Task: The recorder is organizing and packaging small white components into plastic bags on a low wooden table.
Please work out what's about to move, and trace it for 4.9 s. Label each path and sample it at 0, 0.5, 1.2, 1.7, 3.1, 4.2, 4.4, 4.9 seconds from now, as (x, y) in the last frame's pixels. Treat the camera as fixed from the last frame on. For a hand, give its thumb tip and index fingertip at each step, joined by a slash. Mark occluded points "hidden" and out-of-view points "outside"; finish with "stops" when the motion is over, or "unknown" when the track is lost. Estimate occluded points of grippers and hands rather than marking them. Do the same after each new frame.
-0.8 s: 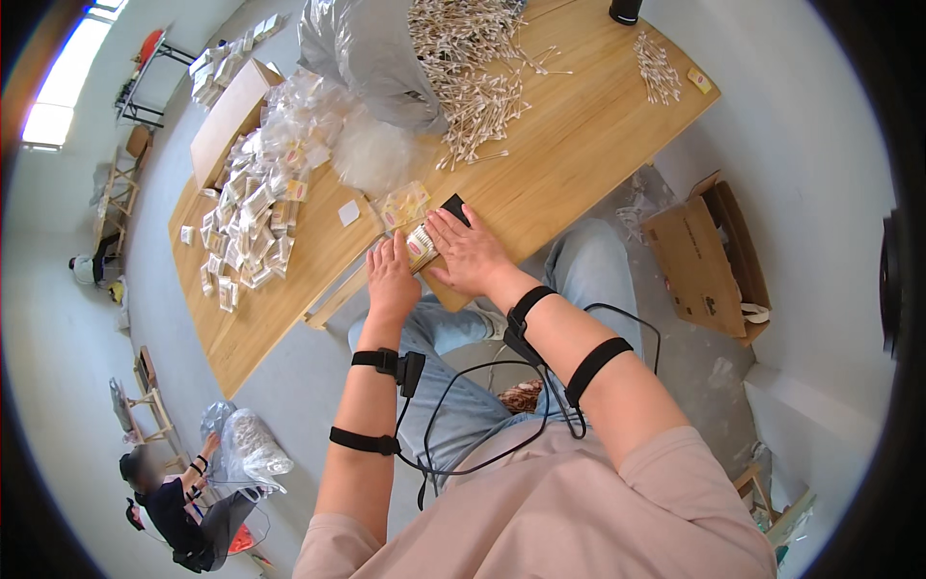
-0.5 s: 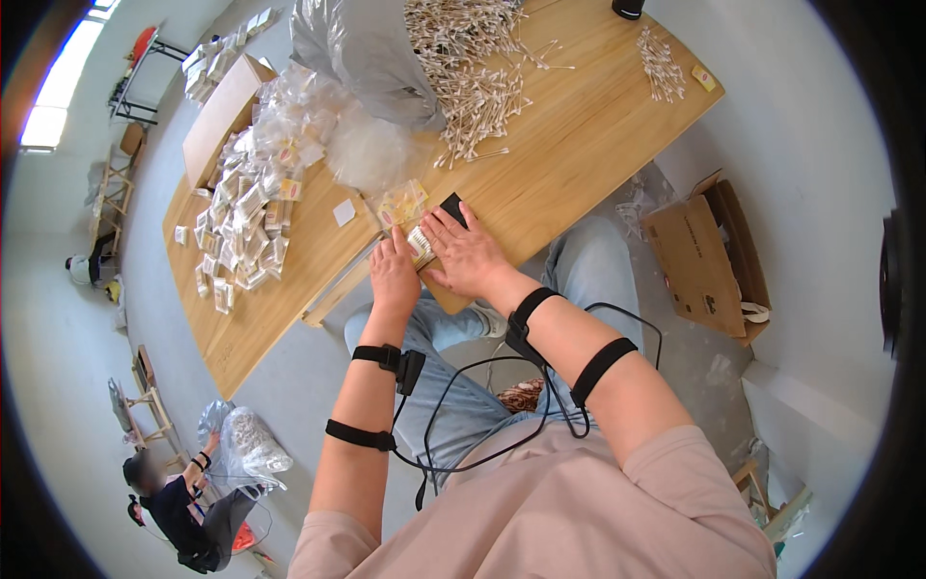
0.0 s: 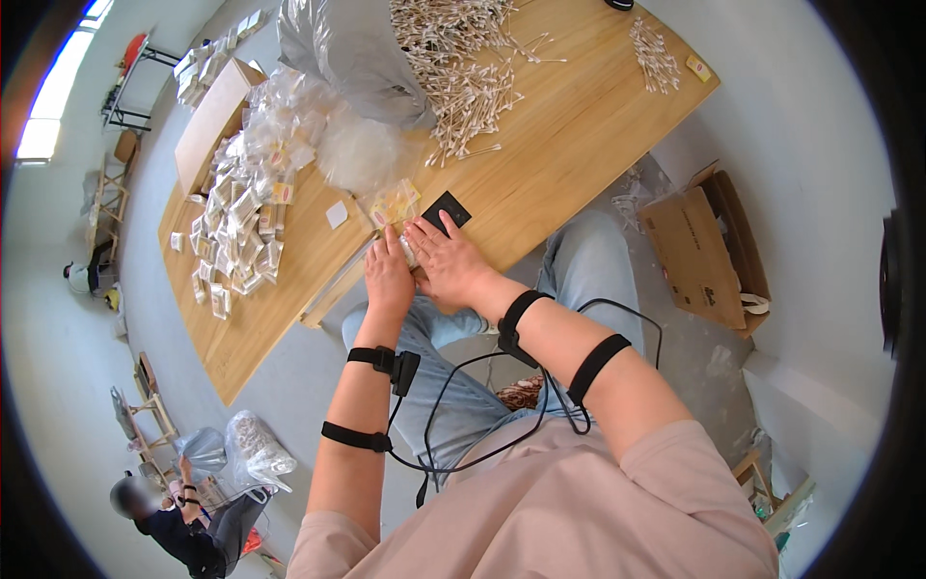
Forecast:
small clear bag of cotton swabs: (409, 252) (408, 253) (396, 299) (488, 328) (462, 248) (463, 245) (465, 253) (480, 291)
left hand: (402, 261)/(384, 223) (401, 264)/(387, 221) (403, 310)/(377, 267) (493, 344)/(499, 283) (456, 244)/(461, 229) (450, 235)/(454, 240) (445, 236)/(451, 237) (479, 304)/(482, 290)
right hand: (418, 276)/(411, 230) (416, 281)/(410, 236) (413, 321)/(404, 309) (506, 344)/(514, 338) (468, 238)/(478, 238) (463, 231)/(471, 233) (464, 228)/(472, 232) (487, 251)/(491, 259)

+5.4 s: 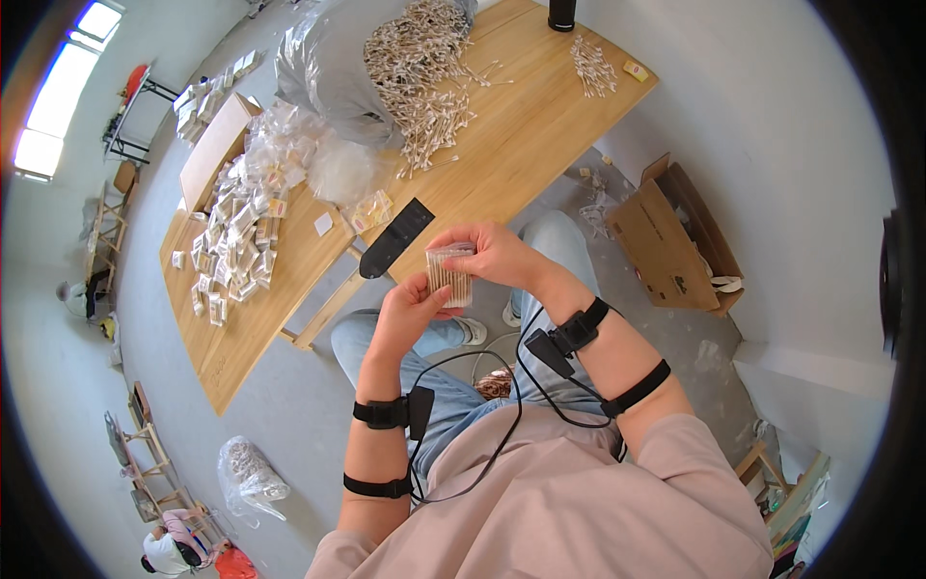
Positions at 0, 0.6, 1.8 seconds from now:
small clear bag of cotton swabs: (450, 278) (453, 285) (430, 261)
left hand: (448, 286)/(452, 280) (445, 287)/(453, 284) (421, 253)/(425, 242)
right hand: (444, 266)/(431, 252) (444, 268)/(438, 262) (436, 246)/(440, 243)

